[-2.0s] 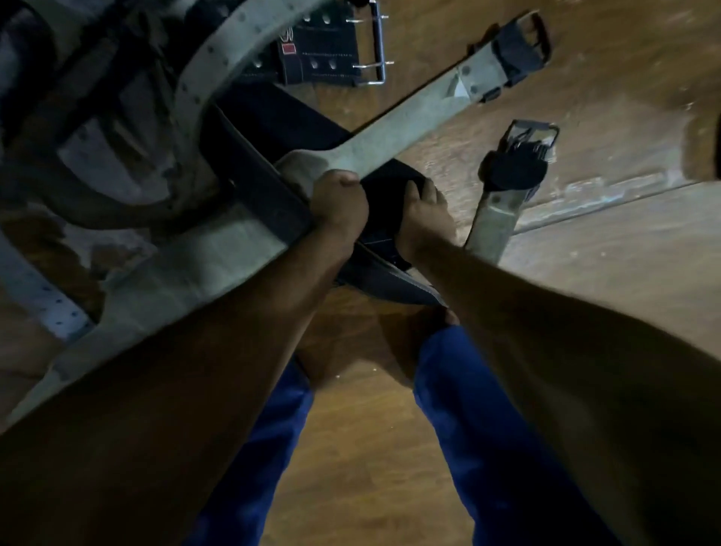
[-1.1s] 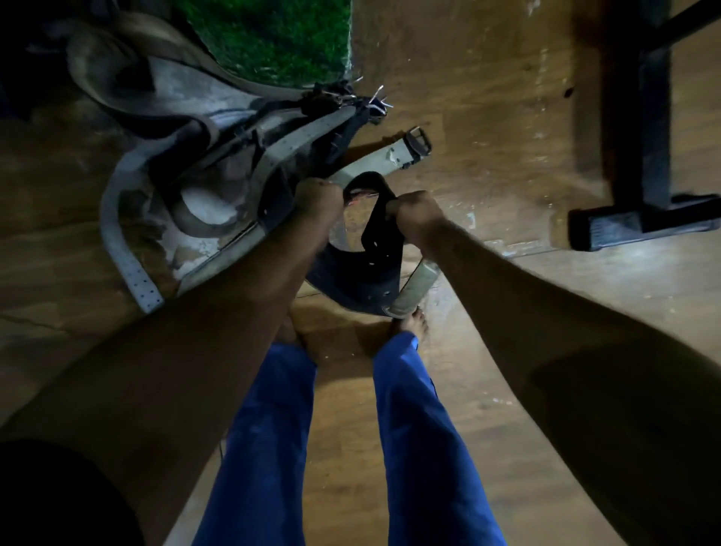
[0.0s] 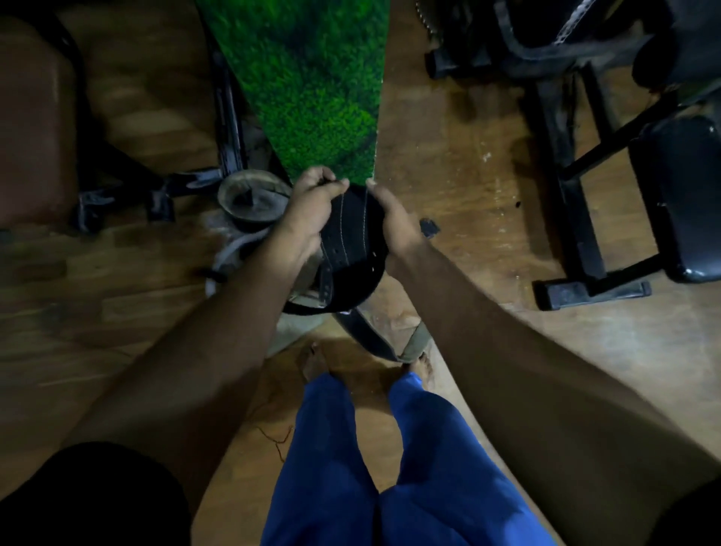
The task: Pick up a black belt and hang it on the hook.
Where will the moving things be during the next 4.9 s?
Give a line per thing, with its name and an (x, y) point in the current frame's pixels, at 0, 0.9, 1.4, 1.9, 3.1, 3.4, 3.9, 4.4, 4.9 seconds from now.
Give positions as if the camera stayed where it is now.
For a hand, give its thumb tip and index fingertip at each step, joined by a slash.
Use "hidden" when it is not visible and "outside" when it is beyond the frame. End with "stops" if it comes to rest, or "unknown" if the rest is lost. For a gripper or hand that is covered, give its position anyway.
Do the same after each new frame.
black belt with red USI logo: (351, 242) (301, 146) (289, 197) (340, 139) hidden hidden hidden hidden hidden
left hand: (347, 187)/(335, 184) (233, 13)/(283, 81) outside outside unknown
right hand: (358, 188)/(350, 205) (296, 102)/(298, 117) outside outside unknown

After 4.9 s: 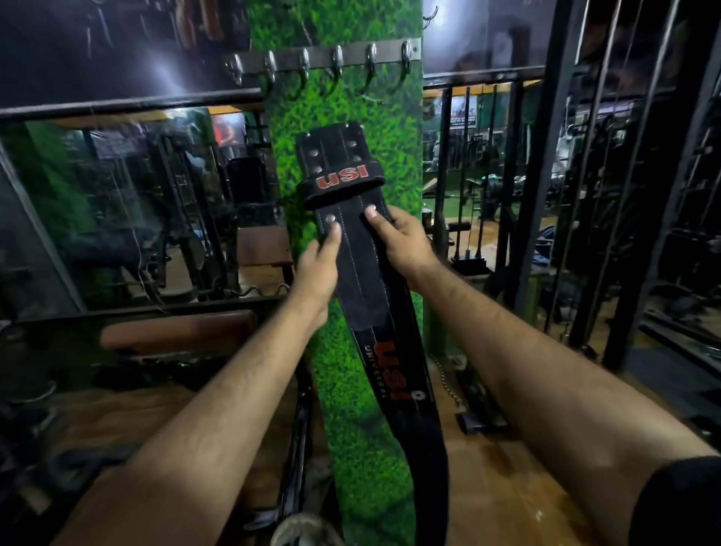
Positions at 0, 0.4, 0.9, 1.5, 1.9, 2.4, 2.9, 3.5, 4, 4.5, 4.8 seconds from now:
black belt with red USI logo: (394, 374) (372, 408) (352, 384) (308, 393) (306, 425) (378, 425) (408, 376) (409, 331) (413, 318) (414, 311) (409, 315)
left hand: (343, 223)/(351, 237) (348, 215)/(343, 222) (280, 211)/(285, 227) (272, 231)/(275, 242) (307, 258)/(310, 257) (348, 223)/(349, 224) (375, 163)/(383, 183) (391, 70)/(393, 93) (394, 83)/(395, 111) (399, 140)/(407, 154) (405, 213)/(404, 215)
right hand: (369, 215)/(362, 222) (347, 295)/(343, 289) (312, 310)/(313, 309) (312, 283)/(311, 309) (325, 253)/(325, 248) (376, 259)/(372, 243) (424, 160)/(414, 172) (429, 77)/(424, 104) (424, 86)/(419, 113) (441, 144)/(420, 175) (420, 208)/(417, 216)

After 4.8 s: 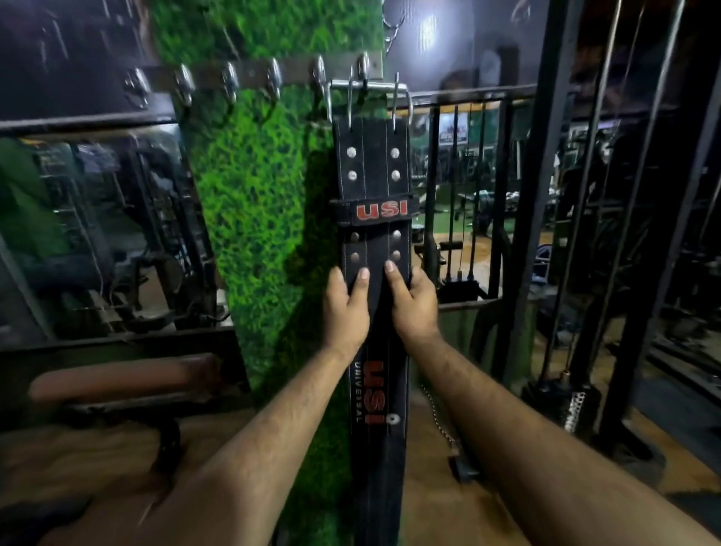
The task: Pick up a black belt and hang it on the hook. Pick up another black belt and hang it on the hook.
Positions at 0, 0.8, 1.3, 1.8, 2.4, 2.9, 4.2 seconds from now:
black belt with red USI logo: (377, 394) (376, 387) (375, 430) (382, 384) stops
left hand: (365, 271)/(364, 274) (370, 450)/(370, 450) (377, 543)/outside outside outside outside outside
right hand: (385, 265)/(383, 271) (389, 450)/(396, 448) (390, 536)/(397, 542) outside outside outside outside

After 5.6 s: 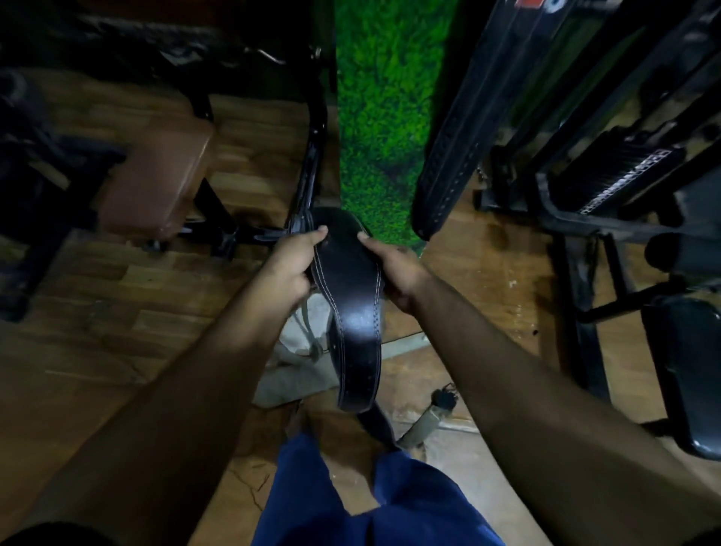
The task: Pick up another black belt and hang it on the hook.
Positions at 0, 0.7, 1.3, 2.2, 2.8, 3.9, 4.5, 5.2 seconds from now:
black leather belt with white stitching: (351, 287) (417, 221) (392, 150) (420, 197) (441, 198) (450, 100) (432, 116) (418, 122)
left hand: (329, 234)/(340, 239) (409, 170)/(407, 169) outside outside outside outside outside unknown
right hand: (351, 241)/(348, 257) (445, 179)/(451, 184) (464, 93)/(498, 92) (506, 14)/(551, 7) outside unknown

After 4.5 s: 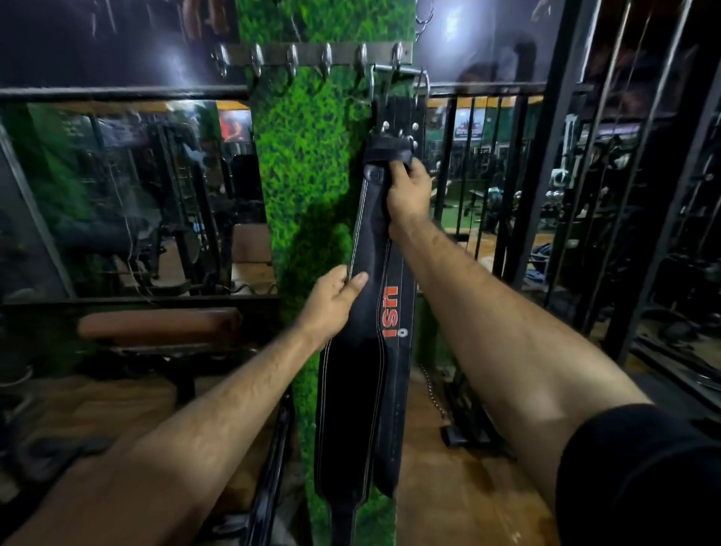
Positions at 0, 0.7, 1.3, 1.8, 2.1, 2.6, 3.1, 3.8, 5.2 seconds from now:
black leather belt with white stitching: (349, 400) (338, 407) (340, 415) (356, 396) (366, 414) (342, 442) (298, 460) (357, 364) (363, 330)
left hand: (367, 279)/(360, 295) (334, 202)/(347, 210) (305, 177)/(310, 185) (268, 145)/(279, 153) (289, 179)/(296, 189) (330, 226)/(342, 229) (313, 233)/(325, 230) (333, 141)/(334, 157) (357, 170)/(356, 184)
right hand: (393, 166)/(388, 163) (354, 193)/(345, 188) (306, 317)/(315, 326) (298, 317)/(326, 319) (328, 369)/(348, 366) (359, 214)/(353, 224) (323, 223)/(332, 238) (345, 147)/(347, 161) (359, 178)/(365, 200)

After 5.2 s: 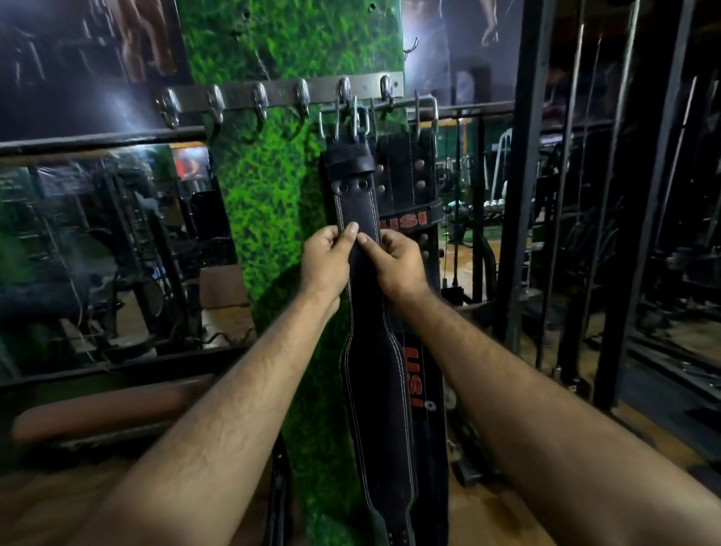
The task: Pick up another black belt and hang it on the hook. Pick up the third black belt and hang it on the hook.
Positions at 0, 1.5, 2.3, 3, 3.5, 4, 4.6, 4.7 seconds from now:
black leather belt with white stitching: (380, 411) (374, 442) outside stops
left hand: (355, 225)/(355, 241) (385, 543)/outside outside outside outside outside outside outside
right hand: (359, 235)/(368, 258) outside outside outside outside outside outside outside

